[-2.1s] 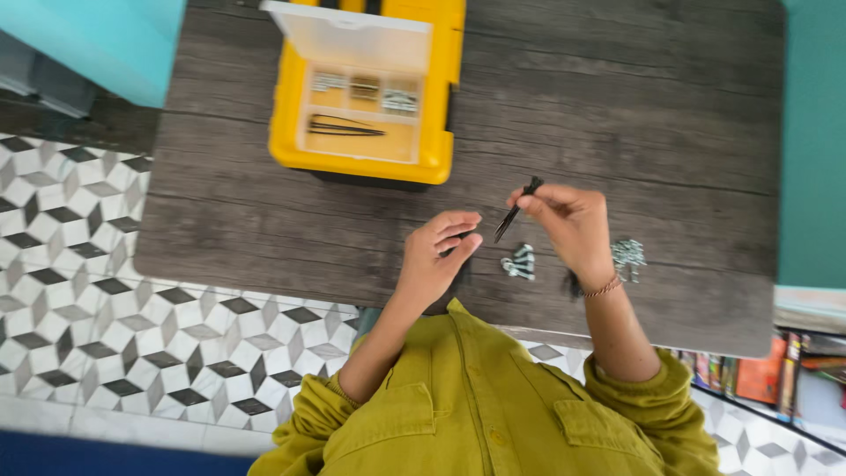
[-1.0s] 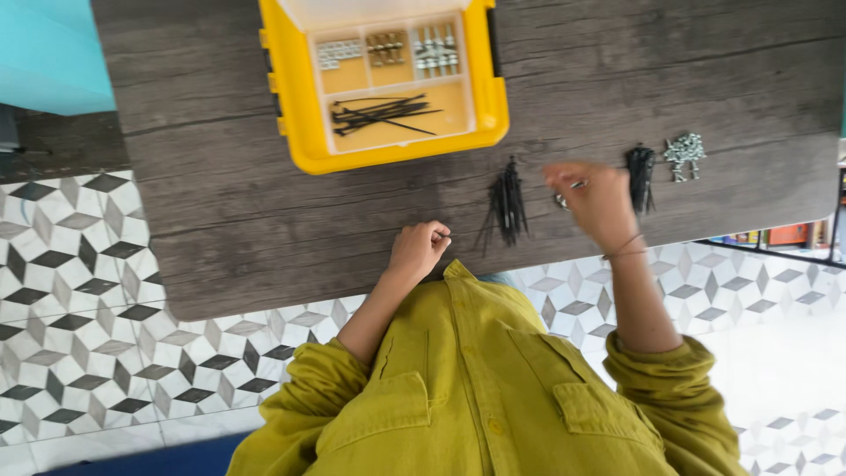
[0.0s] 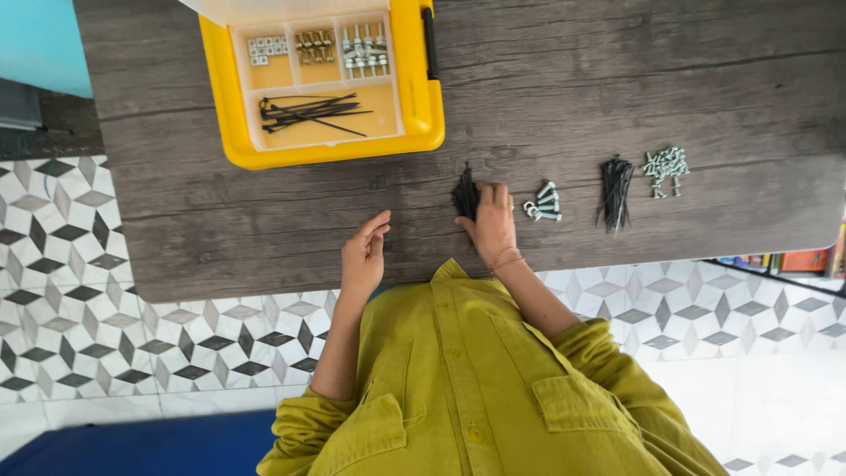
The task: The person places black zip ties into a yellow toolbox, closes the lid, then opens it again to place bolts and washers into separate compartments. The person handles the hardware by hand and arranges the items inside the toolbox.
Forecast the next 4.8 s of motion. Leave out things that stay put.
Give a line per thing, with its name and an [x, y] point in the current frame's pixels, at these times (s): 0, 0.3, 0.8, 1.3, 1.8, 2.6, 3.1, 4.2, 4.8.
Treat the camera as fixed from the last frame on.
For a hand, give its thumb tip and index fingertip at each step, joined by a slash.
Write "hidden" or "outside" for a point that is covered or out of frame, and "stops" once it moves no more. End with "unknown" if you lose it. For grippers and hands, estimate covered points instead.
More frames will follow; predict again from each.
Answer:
thick bunch of black zip ties: [467, 198] [475, 201] [501, 205] [426, 152] [352, 135] [333, 115] stops
thin bunch of black zip ties: hidden hidden [464, 231] [464, 231] [464, 231] [464, 231] [485, 199] [468, 183] [275, 126]
left hand: [379, 234]/[387, 213] [365, 233]/[377, 215] [350, 239]/[365, 225] [319, 242]/[332, 226] [307, 246]/[323, 229] [329, 204]/[331, 180] [375, 217]/[382, 209] [343, 246]/[346, 236] [254, 227]/[251, 210]
right hand: [457, 219]/[481, 182] [480, 218]/[484, 202] [506, 212]/[511, 198] [432, 165]/[428, 142] [357, 145]/[356, 132] [507, 177]/[510, 164] [493, 213]/[497, 200] [488, 187]/[484, 172] [314, 128]/[312, 117]

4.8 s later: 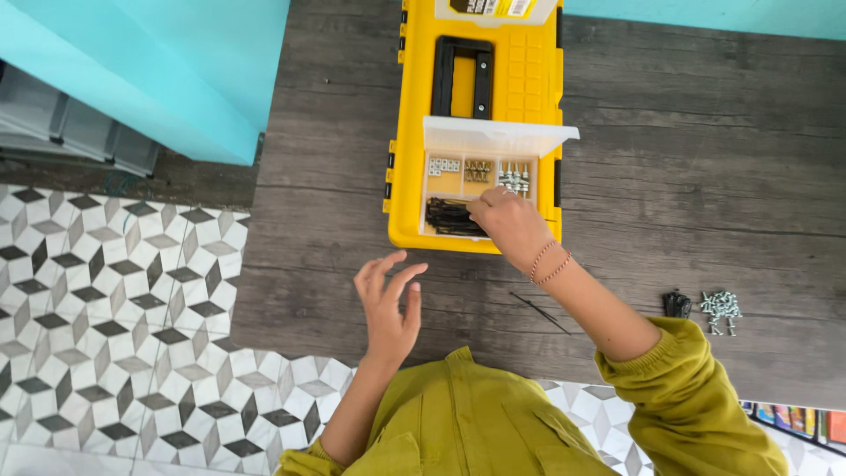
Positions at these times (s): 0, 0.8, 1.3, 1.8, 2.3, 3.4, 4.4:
thick bunch of black zip ties: [456, 218] [482, 212] [488, 215] [485, 213] [483, 212] [475, 205] [474, 199]
left hand: [416, 282]/[422, 267] [453, 219]/[450, 211] [454, 215]/[462, 209] [458, 221]/[464, 212] [460, 223]/[463, 209] [449, 210]/[457, 198] [448, 202]/[449, 190]
right hand: [474, 218]/[476, 211] [516, 220]/[514, 205] [532, 229]/[521, 203] [533, 230]/[520, 206] [538, 237]/[524, 223] [511, 215]/[513, 203] [606, 248]/[596, 237]

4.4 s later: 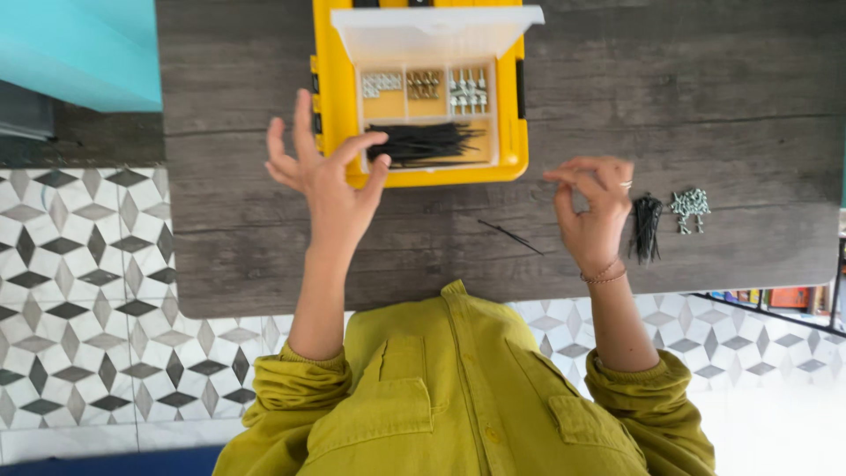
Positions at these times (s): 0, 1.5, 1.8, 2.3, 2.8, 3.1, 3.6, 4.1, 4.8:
translucent compartment lid: [431, 34] [431, 34] [431, 34] [431, 34] [431, 34] [431, 34] [431, 34] [431, 34] [396, 65]
single black zip tie: [510, 237] [417, 168] [432, 149] hidden hidden hidden hidden hidden hidden
left hand: [384, 162]/[382, 148] [402, 238]/[393, 209] [400, 217]/[382, 177] [399, 202]/[389, 171] [409, 202]/[399, 165] [404, 203]/[394, 170] [398, 211]/[390, 179] [265, 98]/[260, 37] [329, 102]/[332, 82]
right hand: [562, 189]/[550, 179] [422, 170]/[424, 164] [454, 163]/[454, 154] [456, 169]/[457, 162] [444, 170]/[417, 155] [491, 166]/[468, 166] [495, 190]/[465, 161] [610, 71]/[584, 28] [514, 106]/[500, 74]

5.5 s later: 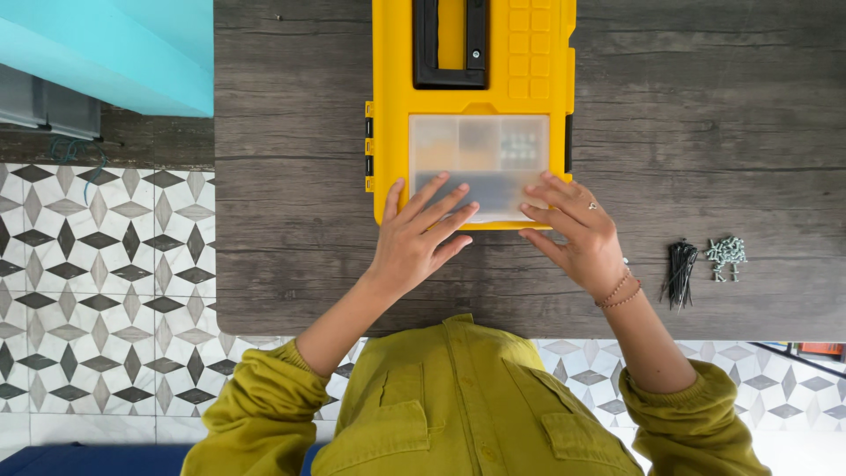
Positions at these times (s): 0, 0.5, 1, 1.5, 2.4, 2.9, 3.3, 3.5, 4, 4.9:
yellow plastic toolbox: [472, 63] [472, 63] [472, 63] [462, 75] [482, 57] [455, 61] [481, 58] [505, 57] [519, 83] [520, 81]
translucent compartment lid: [478, 168] [474, 174] [502, 225] stops
left hand: [469, 242]/[475, 208] [464, 234]/[471, 214] [493, 258]/[478, 212] [530, 230]/[443, 195] [437, 176]/[365, 145] [454, 206]/[379, 202] [388, 164]/[337, 135] [365, 105]/[325, 70] [349, 36]/[337, 0] [616, 199]/[527, 187]
right hand: [523, 234]/[524, 207] [485, 241]/[484, 217] [516, 206]/[511, 167] [503, 91]/[487, 36] [609, 21]/[608, 14] outside [656, 18]/outside [667, 76]/[682, 64] [646, 187]/[681, 175] [678, 64]/[667, 46]

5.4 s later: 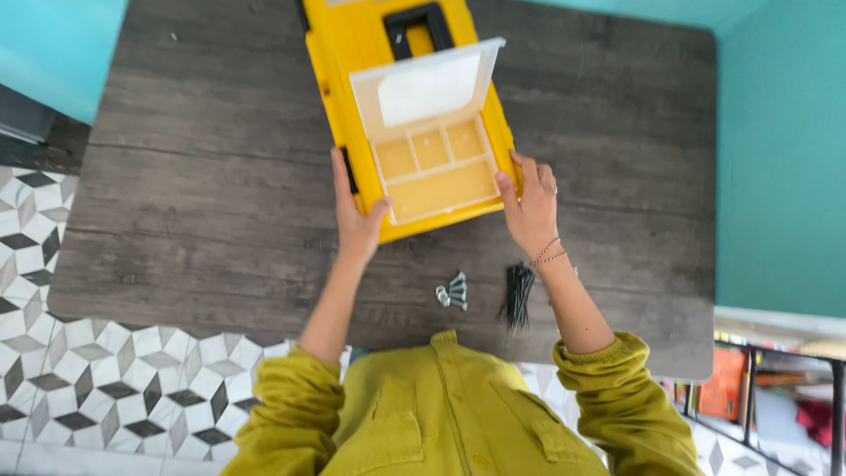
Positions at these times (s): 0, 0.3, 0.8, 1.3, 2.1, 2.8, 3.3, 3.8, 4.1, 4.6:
yellow plastic toolbox: [407, 79] [430, 163] [427, 202] [405, 57] stops
silver hex bolt: hidden hidden hidden hidden [441, 316] [422, 203] [376, 164] [383, 172] [381, 174] [378, 178]
left hand: [387, 199]/[336, 151] [371, 192]/[339, 131] [338, 217]/[328, 175] [441, 333]/[454, 315] [447, 330]/[446, 309] [353, 260]/[340, 224] [363, 188]/[360, 155] [357, 185]/[345, 147] [336, 173]/[348, 149] [329, 179]/[345, 160]
right hand: [501, 176]/[513, 155] [499, 218]/[518, 197] [503, 298]/[502, 280] [472, 341]/[482, 322] [463, 320]/[459, 311] [423, 203]/[428, 195] [379, 168]/[384, 161] [384, 172]/[391, 173] [383, 177]/[393, 179] [380, 179]/[388, 177]

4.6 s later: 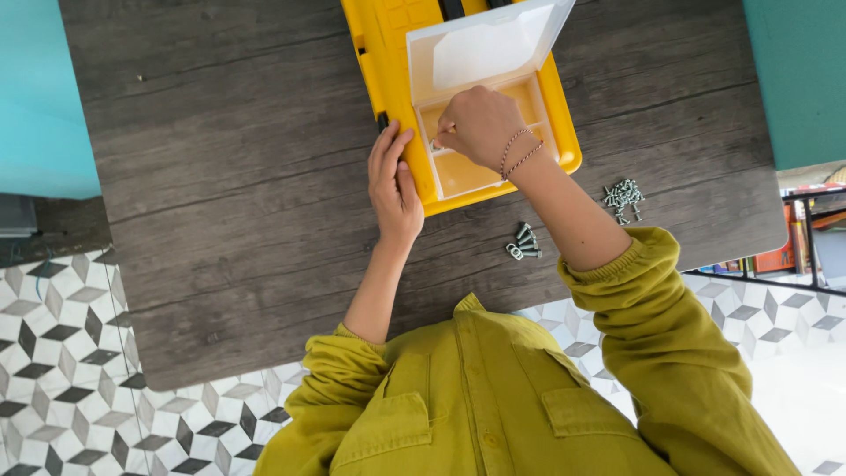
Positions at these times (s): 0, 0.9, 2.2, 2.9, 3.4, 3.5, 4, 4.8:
silver hex bolt: [438, 141] [514, 222] [582, 263] [613, 298] [571, 315] [559, 317] [503, 339] [564, 338]
silver hex nut: hidden hidden [596, 258] [623, 285] [585, 301] [576, 307] [522, 334] [580, 327]
left hand: [401, 159]/[409, 134] [516, 231]/[508, 221] [573, 281]/[568, 256] [609, 326]/[602, 300] [558, 339]/[558, 316] [547, 337]/[542, 312] [486, 353]/[481, 330] [551, 362]/[548, 342]
right hand: [441, 142]/[446, 136] [549, 211]/[542, 205] [592, 268]/[601, 247] [612, 299]/[612, 275] [593, 290]/[557, 291] [603, 323]/[558, 294] [537, 361]/[516, 310] [585, 337]/[563, 303]

